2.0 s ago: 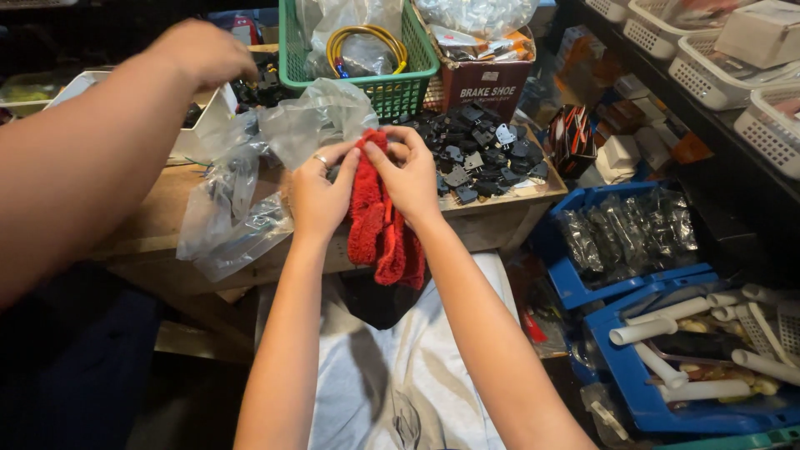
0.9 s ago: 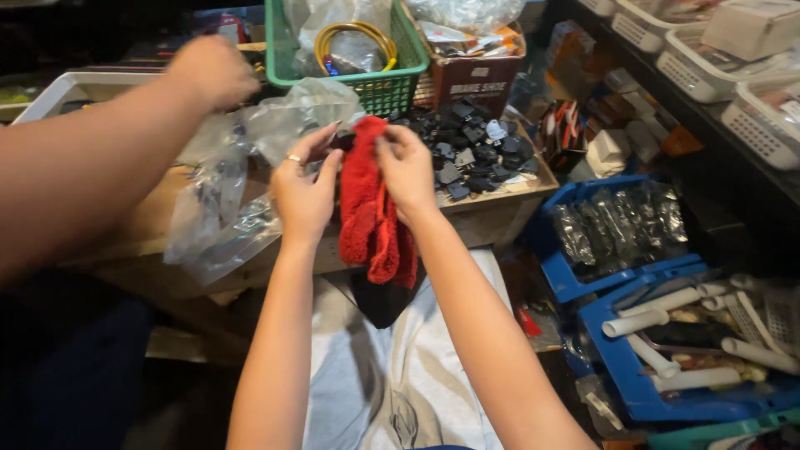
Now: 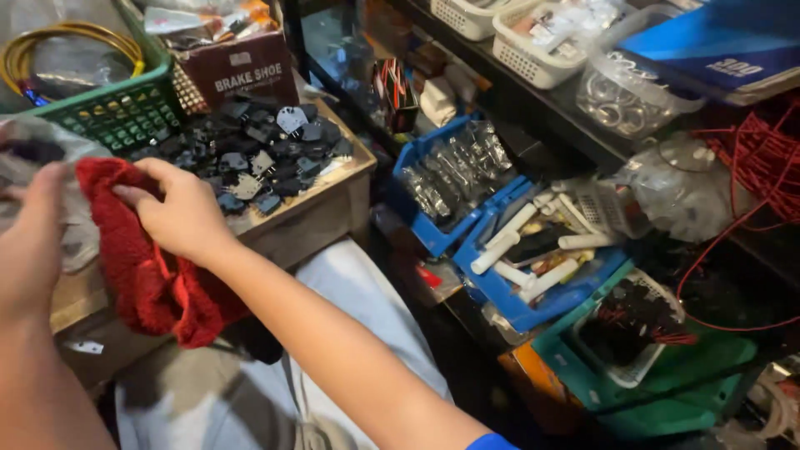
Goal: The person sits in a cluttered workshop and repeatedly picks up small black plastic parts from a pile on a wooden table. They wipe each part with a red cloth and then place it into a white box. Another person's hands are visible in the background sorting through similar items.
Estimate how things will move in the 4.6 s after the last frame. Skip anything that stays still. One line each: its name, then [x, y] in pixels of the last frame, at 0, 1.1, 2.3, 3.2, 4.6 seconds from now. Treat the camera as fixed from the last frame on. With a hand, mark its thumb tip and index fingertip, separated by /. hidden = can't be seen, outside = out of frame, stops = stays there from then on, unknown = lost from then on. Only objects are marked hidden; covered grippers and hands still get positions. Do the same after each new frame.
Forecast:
red cloth: [150, 260] [193, 311] [165, 274] [141, 279] [172, 273]
left hand: [67, 174]/[55, 161] [190, 97]/[181, 74] [81, 257]/[66, 246] [45, 223]/[18, 207] [105, 245]/[76, 174]
right hand: [122, 189]/[125, 180] [133, 221]/[122, 215] [81, 210]/[110, 178] [82, 219]/[81, 202] [91, 208]/[98, 184]

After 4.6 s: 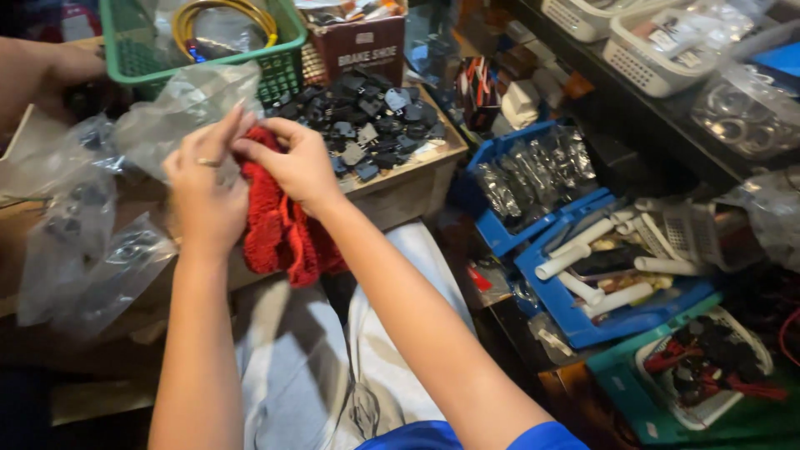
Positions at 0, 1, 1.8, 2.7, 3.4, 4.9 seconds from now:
red cloth: [278, 215] [271, 214] [289, 203] stops
left hand: [237, 176]/[238, 108] [250, 148]/[213, 122] [248, 153]/[241, 118] [254, 148]/[239, 122] [259, 157]/[240, 126] [253, 143]/[242, 128]
right hand: [230, 142]/[238, 123] [244, 140]/[244, 113] [271, 114]/[274, 109] [253, 132]/[263, 116] [250, 135]/[258, 123] [262, 122]/[255, 111]

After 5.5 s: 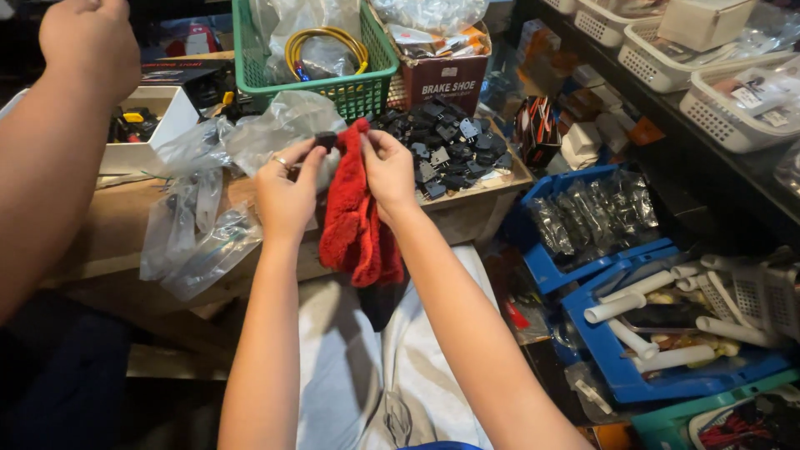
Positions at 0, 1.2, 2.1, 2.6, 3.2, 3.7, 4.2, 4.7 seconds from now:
red cloth: [355, 212] [350, 219] [330, 188] [326, 187] [341, 205] [342, 208] [342, 205] [351, 215]
left hand: [323, 151]/[318, 142] [326, 144]/[307, 119] [437, 96]/[435, 96] [425, 70]/[434, 55] [283, 156]/[297, 148] [287, 160]/[292, 170] [292, 146]/[298, 151] [304, 149]/[302, 156]
right hand: [355, 137]/[351, 132] [351, 160]/[339, 150] [342, 149]/[337, 144] [338, 149]/[339, 138] [357, 134]/[346, 125] stops

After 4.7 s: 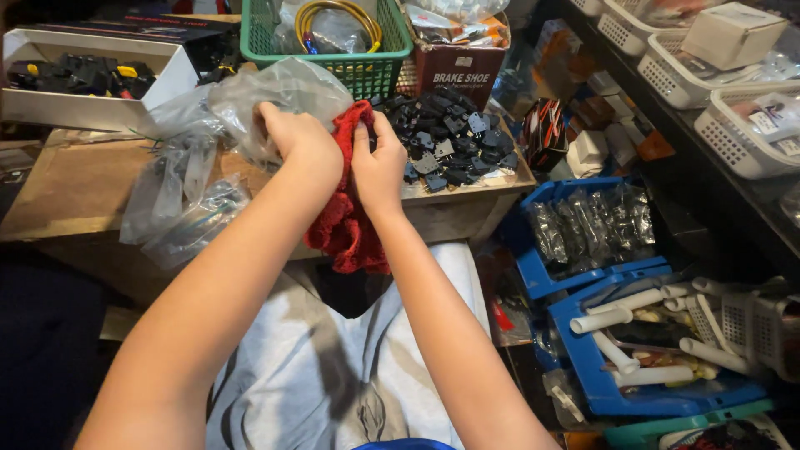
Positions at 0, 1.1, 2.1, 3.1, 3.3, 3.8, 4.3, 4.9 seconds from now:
small black plastic part: hidden [342, 118] hidden hidden hidden [330, 130] [333, 122] [337, 113]
left hand: [304, 132]/[301, 139] [330, 126]/[318, 100] [345, 149]/[340, 125] [336, 131]/[339, 119] [340, 129]/[349, 120] [351, 140]/[340, 107] [334, 132]/[342, 104] [341, 125]/[330, 106]
right hand: [361, 124]/[354, 116] [361, 128]/[353, 114] [358, 125]/[354, 116] [375, 116]/[363, 144] [367, 113]/[361, 138] [361, 122]/[357, 122] [346, 127]/[340, 125] [353, 133]/[341, 126]

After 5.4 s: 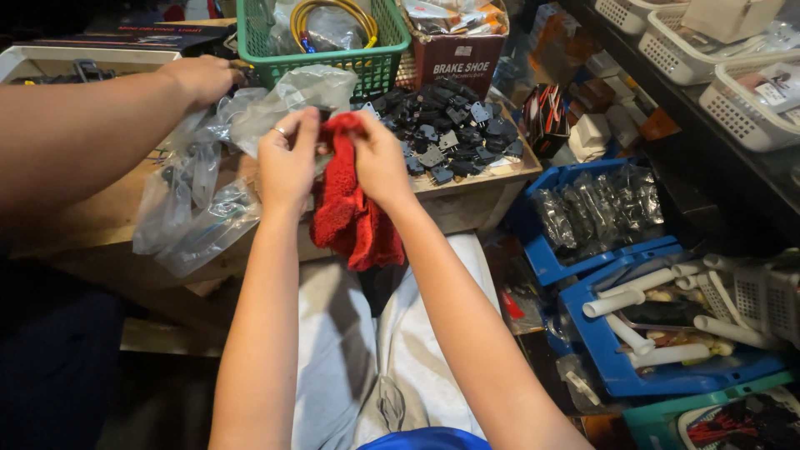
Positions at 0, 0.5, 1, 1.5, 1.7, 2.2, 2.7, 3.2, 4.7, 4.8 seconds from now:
small black plastic part: [321, 116] [328, 118] [335, 120] [337, 125] [335, 122] [329, 117] [330, 120] [338, 127] stops
left hand: [321, 112]/[325, 109] [333, 125]/[316, 113] [337, 127]/[331, 120] [341, 134]/[334, 119] [336, 131]/[331, 118] [331, 127]/[325, 117] [332, 129]/[327, 121] [339, 135]/[335, 126] [339, 137]/[339, 117] [337, 133]/[333, 111]
right hand: [355, 130]/[337, 115] [342, 127]/[341, 117] [350, 119]/[353, 113] [361, 112]/[360, 112] [358, 110]/[358, 112] [349, 115]/[348, 114] [350, 120]/[345, 117] [358, 129]/[354, 125] [358, 128]/[354, 125] [354, 125]/[350, 120]

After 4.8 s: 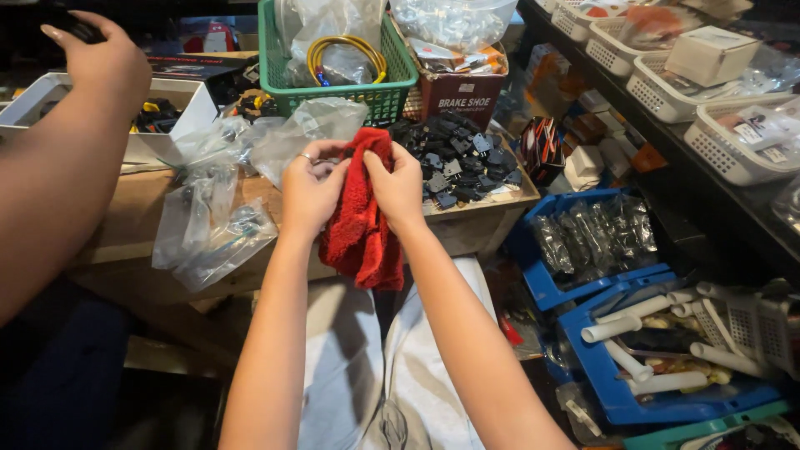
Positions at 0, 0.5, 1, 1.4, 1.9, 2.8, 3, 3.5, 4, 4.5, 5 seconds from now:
left hand: [351, 163]/[348, 144] [348, 164]/[342, 148] [346, 158]/[347, 145] [342, 157]/[335, 136] [350, 160]/[349, 133] [358, 172]/[354, 139] [361, 174]/[355, 141] [356, 163]/[349, 139] [368, 168]/[359, 143] [374, 175]/[360, 158] [373, 177]/[359, 160]
right hand: [367, 156]/[362, 152] [357, 153]/[360, 149] [356, 153]/[364, 150] [366, 149]/[368, 148] [367, 149]/[367, 153] [370, 146]/[365, 152] [371, 144]/[366, 153] [380, 138]/[371, 150] [397, 132]/[378, 147] [370, 136]/[362, 145] [368, 137]/[360, 146]

